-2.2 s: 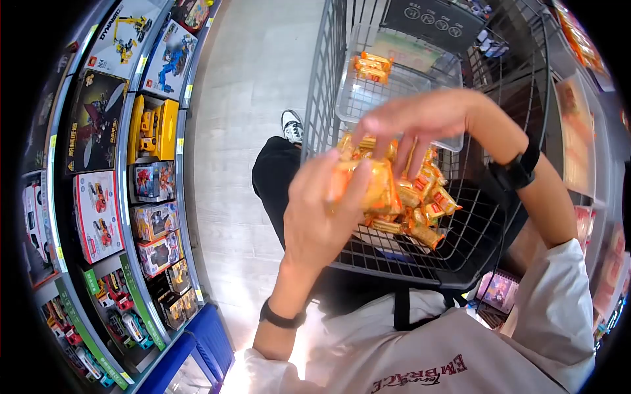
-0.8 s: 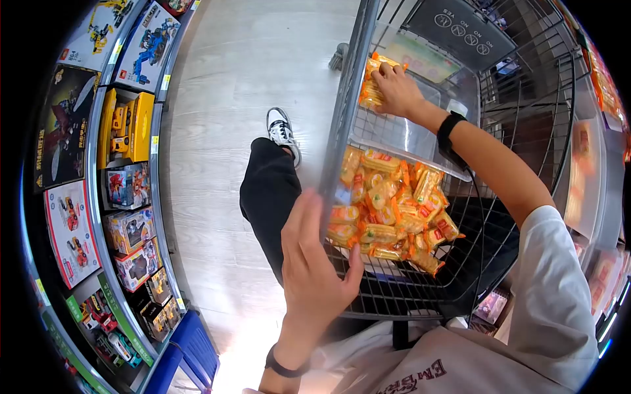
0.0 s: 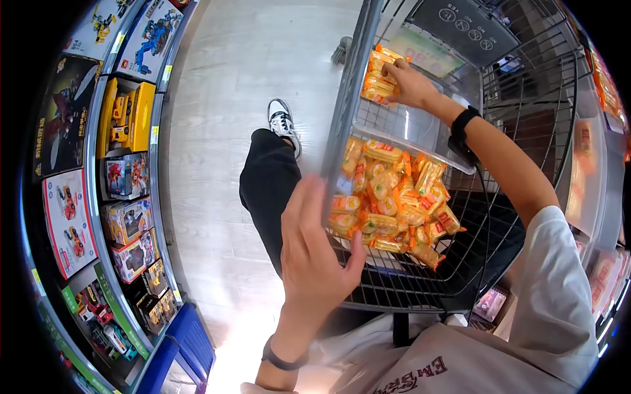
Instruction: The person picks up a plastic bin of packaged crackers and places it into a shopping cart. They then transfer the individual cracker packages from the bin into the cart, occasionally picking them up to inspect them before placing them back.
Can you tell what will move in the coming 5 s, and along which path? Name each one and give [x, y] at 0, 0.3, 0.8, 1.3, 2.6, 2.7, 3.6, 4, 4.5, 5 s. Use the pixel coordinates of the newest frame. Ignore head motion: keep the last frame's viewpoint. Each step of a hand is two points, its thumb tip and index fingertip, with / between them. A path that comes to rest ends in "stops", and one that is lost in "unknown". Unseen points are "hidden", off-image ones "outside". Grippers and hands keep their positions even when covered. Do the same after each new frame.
bunch of orange cracker packets: hidden hidden hidden hidden [470, 204] [477, 223] [480, 230] [456, 252] [454, 252] [453, 276]
right hand: [388, 99]/[386, 70] [392, 99]/[394, 65] [411, 55]/[413, 61] [415, 58]/[417, 63] [464, 226]/[458, 166] [471, 251]/[467, 178] [499, 231]/[500, 202] [453, 256]/[466, 238] [446, 271]/[462, 253] [463, 271]/[474, 255]

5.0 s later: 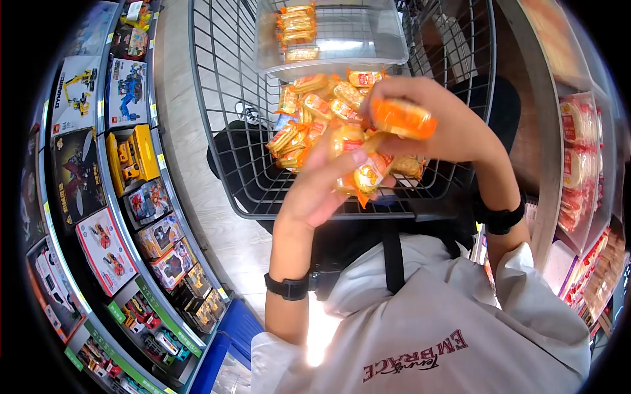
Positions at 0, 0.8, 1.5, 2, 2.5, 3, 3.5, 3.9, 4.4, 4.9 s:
bunch of orange cracker packets: [367, 150] [334, 128] [342, 142] [329, 116] [296, 68] [283, 7] [310, 44] [306, 52] [298, 55] [297, 53]
left hand: [359, 144]/[374, 124] [328, 141]/[307, 93] [352, 143]/[336, 106] [316, 106]/[303, 89] [285, 112]/[276, 69] [264, 39]/[263, 8] [293, 58]/[302, 35] [287, 54]/[295, 38] outside outside
right hand: [385, 142]/[380, 116] [379, 77]/[351, 90] [370, 158]/[346, 86] [349, 138]/[308, 82] [328, 36]/[329, 26] [313, 50]/[303, 42] [308, 37]/[312, 31] [307, 33]/[318, 38] [303, 50]/[318, 52] [309, 27]/[315, 29]

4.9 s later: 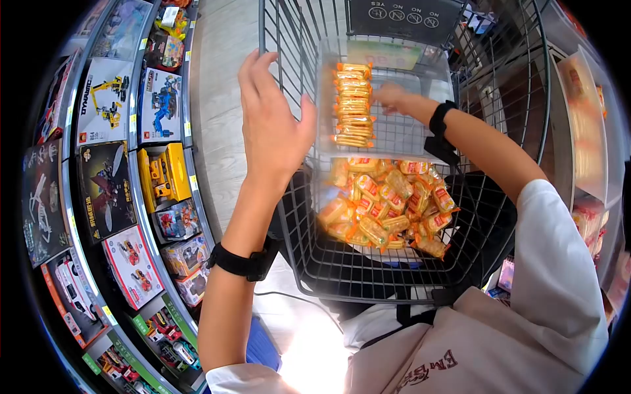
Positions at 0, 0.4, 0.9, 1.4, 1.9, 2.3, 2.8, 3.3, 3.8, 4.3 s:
bunch of orange cracker packets: hidden hidden hidden hidden hidden [377, 203] [376, 228] [400, 262] [395, 248] [387, 243]
small bunch of orange cracker packets: hidden hidden hidden hidden hidden hidden [407, 206] [448, 229] [448, 223] [426, 246]
left hand: [300, 91]/[275, 52] [298, 95]/[276, 51] [290, 87]/[274, 49] [332, 237]/[330, 226] outside outside [373, 245]/[362, 220] [409, 271]/[389, 220] [405, 261]/[383, 216] [413, 258]/[390, 212]
right hand: [366, 97]/[371, 96] [359, 76]/[357, 71] [358, 126]/[372, 119] [389, 237]/[389, 219] [386, 208]/[384, 189] [380, 216]/[382, 196] [386, 230]/[375, 203] [430, 238]/[411, 217] [468, 213]/[439, 210] [429, 256]/[422, 233]

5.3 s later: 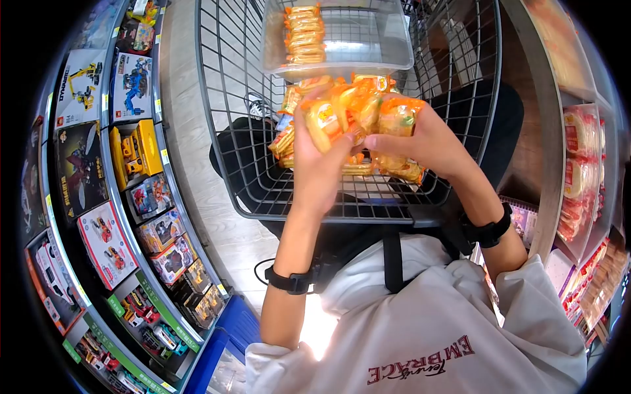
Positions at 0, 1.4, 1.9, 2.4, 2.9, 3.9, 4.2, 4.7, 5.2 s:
bunch of orange cracker packets: [340, 113] [348, 121] [337, 115] [335, 120] [319, 115] [317, 129] [322, 131] [242, 154] [207, 148]
small bunch of orange cracker packets: [396, 123] [415, 132] [402, 128] [381, 121] [358, 137] [363, 125] [353, 113] [348, 19] [311, 57]
left hand: [360, 129]/[330, 88] [359, 135]/[339, 103] [352, 125]/[306, 93] [341, 118]/[317, 91] [321, 115]/[328, 91] [337, 128]/[327, 105] [344, 120]/[334, 113] [263, 169]/[224, 116] [207, 172]/[221, 123]
right hand: [366, 142]/[364, 114] [393, 115]/[378, 98] [386, 101]/[369, 95] [376, 98]/[363, 96] [349, 111]/[344, 94] [372, 92]/[362, 98] [351, 125]/[356, 92] [347, 21]/[339, 6] [302, 55]/[304, 62]

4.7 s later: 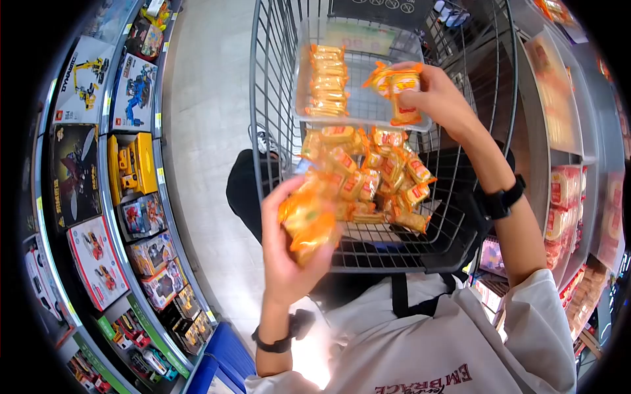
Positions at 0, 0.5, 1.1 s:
bunch of orange cracker packets: [310, 219] [275, 208] [230, 86]
small bunch of orange cracker packets: [399, 91] [341, 108] [324, 112]
left hand: [332, 235]/[288, 175] [283, 236]/[286, 183] [230, 65]/[216, 48]
right hand: [401, 95]/[390, 73] [334, 105]/[332, 110] [331, 119]/[327, 112]

